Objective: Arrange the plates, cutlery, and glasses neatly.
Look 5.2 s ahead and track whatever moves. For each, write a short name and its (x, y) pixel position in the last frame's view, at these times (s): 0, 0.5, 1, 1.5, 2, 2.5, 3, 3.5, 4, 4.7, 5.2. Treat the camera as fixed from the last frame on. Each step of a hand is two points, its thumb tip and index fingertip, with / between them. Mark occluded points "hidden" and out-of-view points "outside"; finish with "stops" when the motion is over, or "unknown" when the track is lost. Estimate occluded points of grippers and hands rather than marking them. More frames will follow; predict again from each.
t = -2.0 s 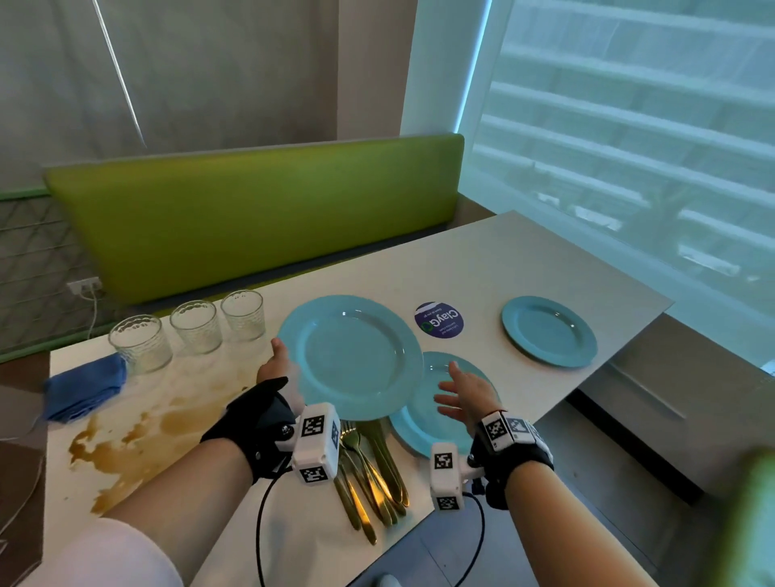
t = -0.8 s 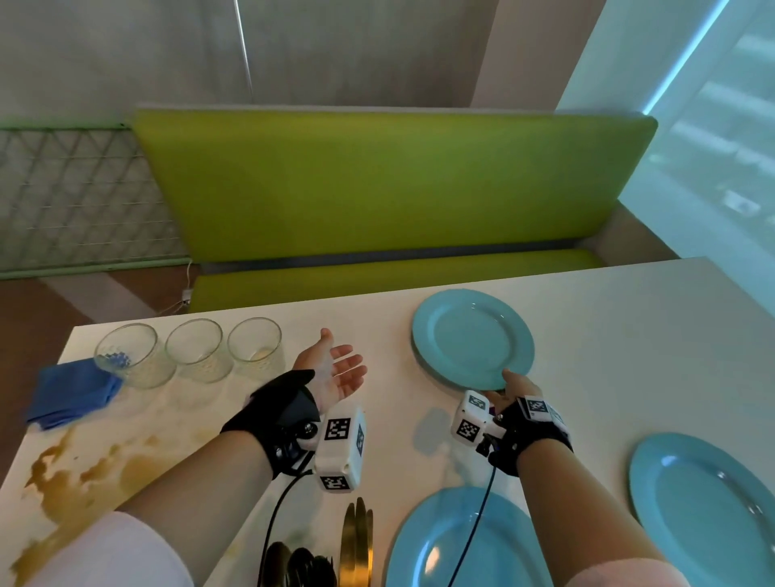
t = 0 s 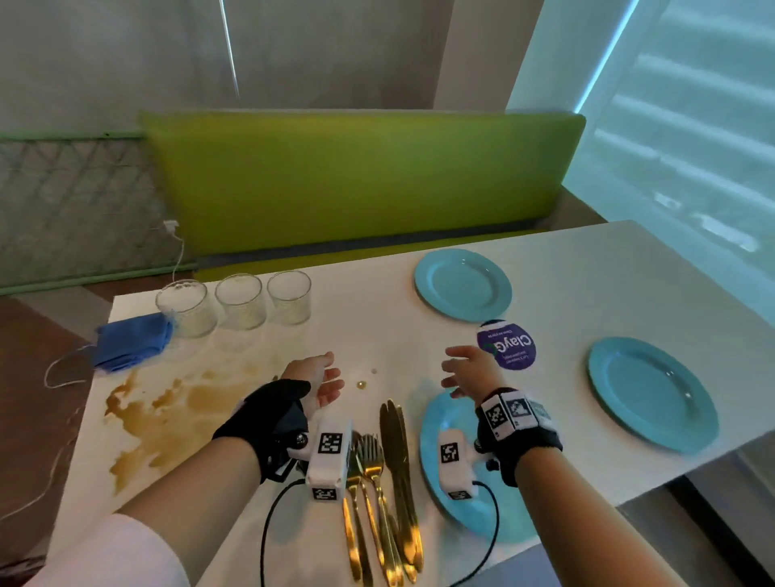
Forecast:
bunch of gold cutlery: (381, 490) (379, 453) (376, 454) (376, 459) (380, 459) (347, 452) (330, 455) (306, 465) (301, 470) (298, 463) (300, 458)
left hand: (333, 356)/(336, 365) (259, 488)/(258, 507) (268, 492)/(271, 503) (275, 504)/(278, 519) (310, 517)/(309, 536) (334, 509)/(347, 508) (322, 504)/(330, 508) (300, 521)/(302, 533) (295, 522)/(298, 535) (291, 507)/(293, 522) (291, 501)/(294, 519)
right hand: (446, 367)/(444, 353) (337, 533)/(401, 497) (349, 526)/(373, 514) (343, 532)/(354, 529) (349, 525)/(365, 515) (311, 522)/(323, 504) (314, 530)/(297, 542) (396, 539)/(400, 511) (408, 532)/(400, 514) (402, 525)/(396, 522) (372, 504)/(382, 493)

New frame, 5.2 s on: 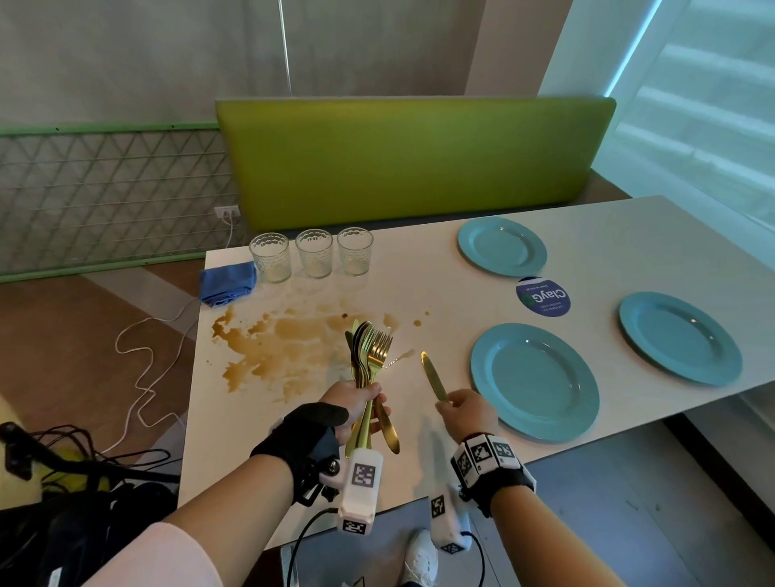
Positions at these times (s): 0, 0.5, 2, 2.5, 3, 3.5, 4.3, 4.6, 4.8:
bunch of gold cutlery: (367, 380) (402, 353) (533, 284) (533, 289) (507, 272) (463, 259) (402, 242) (392, 225) (389, 224)
gold knife: (440, 390) hidden (426, 411) stops
gold knife: hidden (412, 360) (585, 375) (587, 377) (606, 376) stops
gold knife: hidden hidden hidden hidden hidden (478, 245) (453, 215) (438, 228) (433, 228)
left hand: (378, 387)/(384, 395) (414, 361)/(416, 370) (538, 293)/(542, 298) (537, 300)/(541, 304) (513, 284)/(513, 291) (455, 305)/(433, 289) (400, 255)/(396, 259) (392, 235)/(391, 239) (391, 235)/(391, 236)
right hand: (438, 400)/(444, 397) (421, 400)/(417, 394) (637, 380)/(622, 379) (642, 384)/(630, 382) (531, 282)/(523, 277) (467, 326)/(460, 305) (468, 227)/(469, 231) (450, 244)/(449, 247) (446, 243)/(444, 247)

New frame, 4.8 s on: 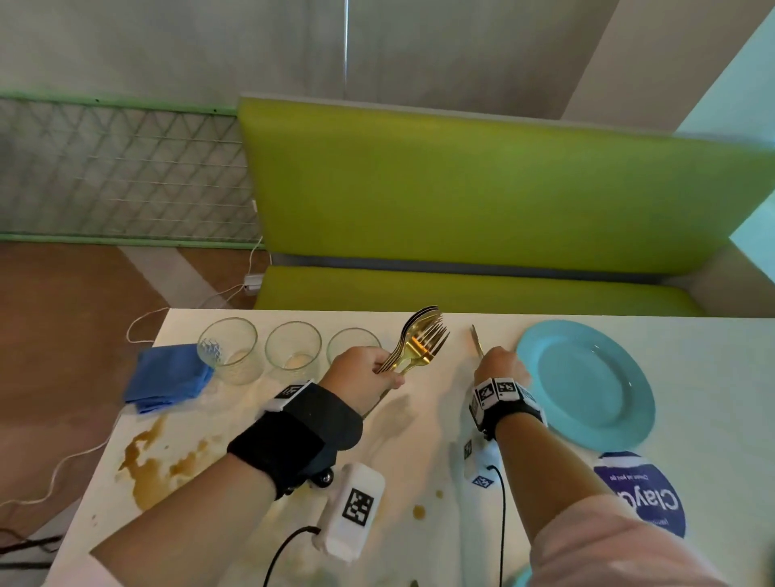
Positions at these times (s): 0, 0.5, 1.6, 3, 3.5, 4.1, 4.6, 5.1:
bunch of gold cutlery: (406, 352) (411, 355) (439, 380) (411, 340) (415, 340) (411, 345) (423, 372) (478, 368)
gold knife: (478, 346) (479, 349) (489, 374) stops
gold fork: hidden hidden hidden (496, 349) (495, 349) (497, 347) (502, 357) (507, 367)
left hand: (402, 374)/(404, 371) (410, 376)/(409, 371) (436, 415)/(428, 394) (409, 353)/(408, 349) (412, 355)/(411, 354) (407, 367)/(412, 364) (410, 398)/(401, 375) (480, 504)/(466, 443)
right hand: (495, 369)/(490, 366) (495, 369)/(492, 370) (438, 408)/(432, 413) (504, 365)/(506, 362) (506, 367)/(503, 375) (502, 366)/(504, 366) (460, 335)/(448, 324) (482, 473)/(483, 468)

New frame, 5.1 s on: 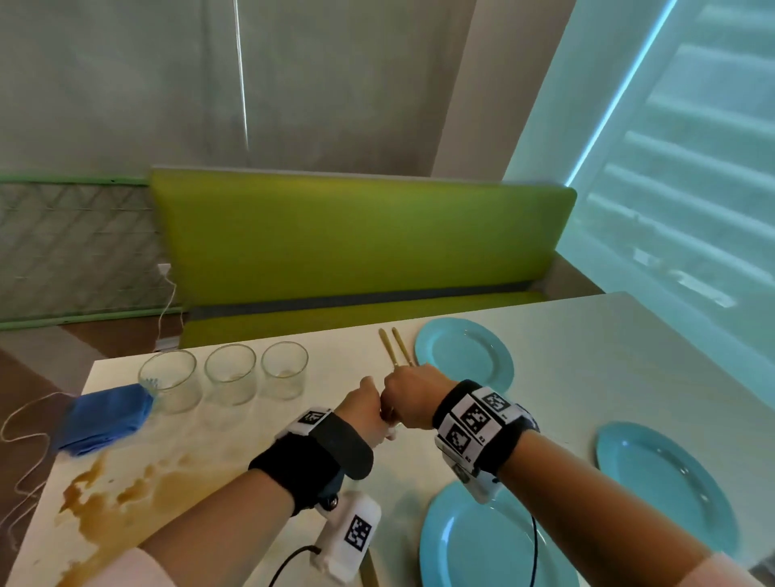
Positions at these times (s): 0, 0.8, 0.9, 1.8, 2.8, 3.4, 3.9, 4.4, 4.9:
bunch of gold cutlery: (382, 348) (437, 335) (436, 329) (428, 327) (458, 344) hidden hidden hidden (568, 398)
gold spoon: hidden (525, 333) (523, 339) (507, 335) (512, 343) stops
gold spoon: hidden hidden hidden hidden hidden hidden hidden (626, 432) (668, 390)
left hand: (391, 429)/(378, 395) (432, 353)/(426, 342) (431, 346)/(425, 335) (422, 340)/(419, 333) (455, 365)/(435, 347) (490, 454)/(472, 387) (510, 490)/(515, 414) (561, 446)/(555, 426) (560, 426)/(548, 415)
right hand: (389, 406)/(391, 408) (524, 333)/(528, 338) (520, 341)/(528, 345) (510, 340)/(518, 342) (470, 345)/(471, 351) (495, 442)/(507, 476) (526, 476)/(540, 500) (581, 433)/(594, 439) (641, 395)/(650, 400)

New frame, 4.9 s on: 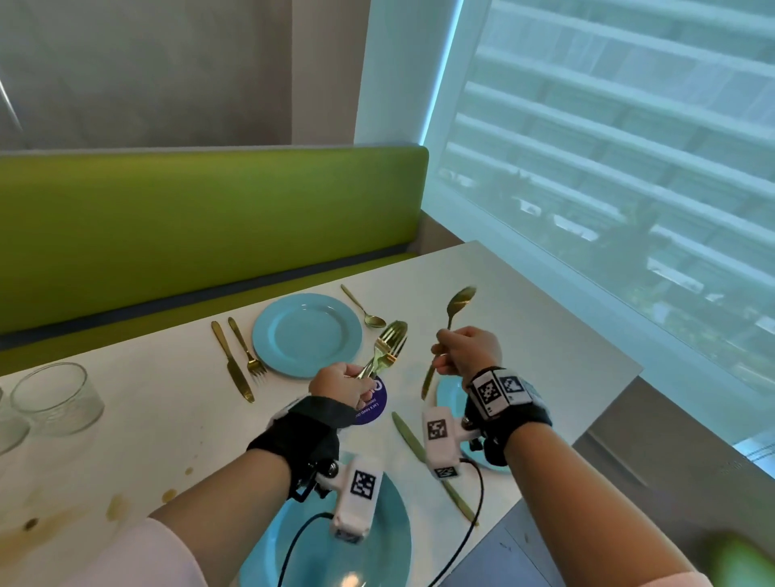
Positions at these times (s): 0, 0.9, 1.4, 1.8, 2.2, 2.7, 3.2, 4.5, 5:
bunch of gold cutlery: (380, 355) (419, 333) (417, 331) (418, 333) (419, 339) (410, 363) (372, 379) (374, 390) hidden
gold spoon: (448, 329) (541, 385) (525, 378) (522, 371) (534, 385) stops
gold fork: hidden hidden hidden hidden hidden (433, 374) (448, 440) hidden (432, 452)
left hand: (372, 384)/(365, 376) (418, 349)/(410, 343) (415, 346)/(408, 342) (416, 349)/(411, 344) (419, 353)/(416, 347) (405, 391)/(403, 385) (372, 399)/(368, 391) (365, 417)/(372, 410) (308, 472)/(306, 455)
right hand: (438, 337)/(443, 341) (547, 394)/(546, 398) (534, 383)/(533, 388) (521, 365)/(525, 367) (418, 352)/(418, 358) (423, 379)/(424, 380) (450, 448)/(455, 448) (370, 399)/(362, 400) (421, 439)/(416, 452)

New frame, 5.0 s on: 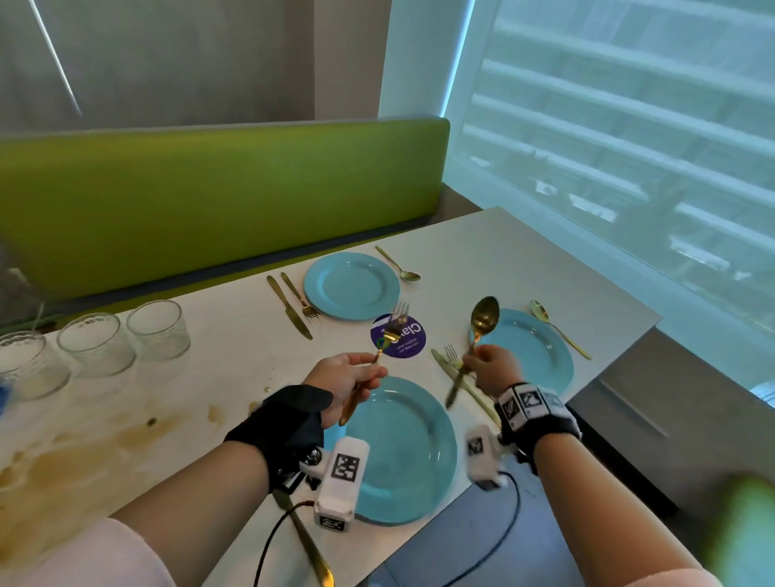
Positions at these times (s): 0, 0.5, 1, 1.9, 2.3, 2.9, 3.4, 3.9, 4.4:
gold spoon: (472, 346) (452, 403) (440, 397) (449, 396) (449, 396) (449, 396) (449, 396) (449, 396) hidden
gold fork: (377, 357) (321, 358) (330, 360) (325, 383) (322, 469) (332, 478) (329, 479) (329, 479) hidden
left hand: (378, 369)/(375, 357) (332, 362)/(330, 352) (343, 364)/(342, 354) (324, 396)/(319, 395) (221, 447)/(218, 442) (201, 476)/(191, 472) (174, 467)/(167, 462) (131, 372)/(64, 376) (136, 350)/(72, 353)
right hand: (464, 356)/(461, 366) (467, 407)/(462, 414) (452, 403)/(450, 408) (314, 423)/(313, 426) (312, 510)/(318, 501) (325, 528)/(327, 524) (289, 495)/(305, 487) (163, 363)/(217, 323) (153, 354)/(181, 311)

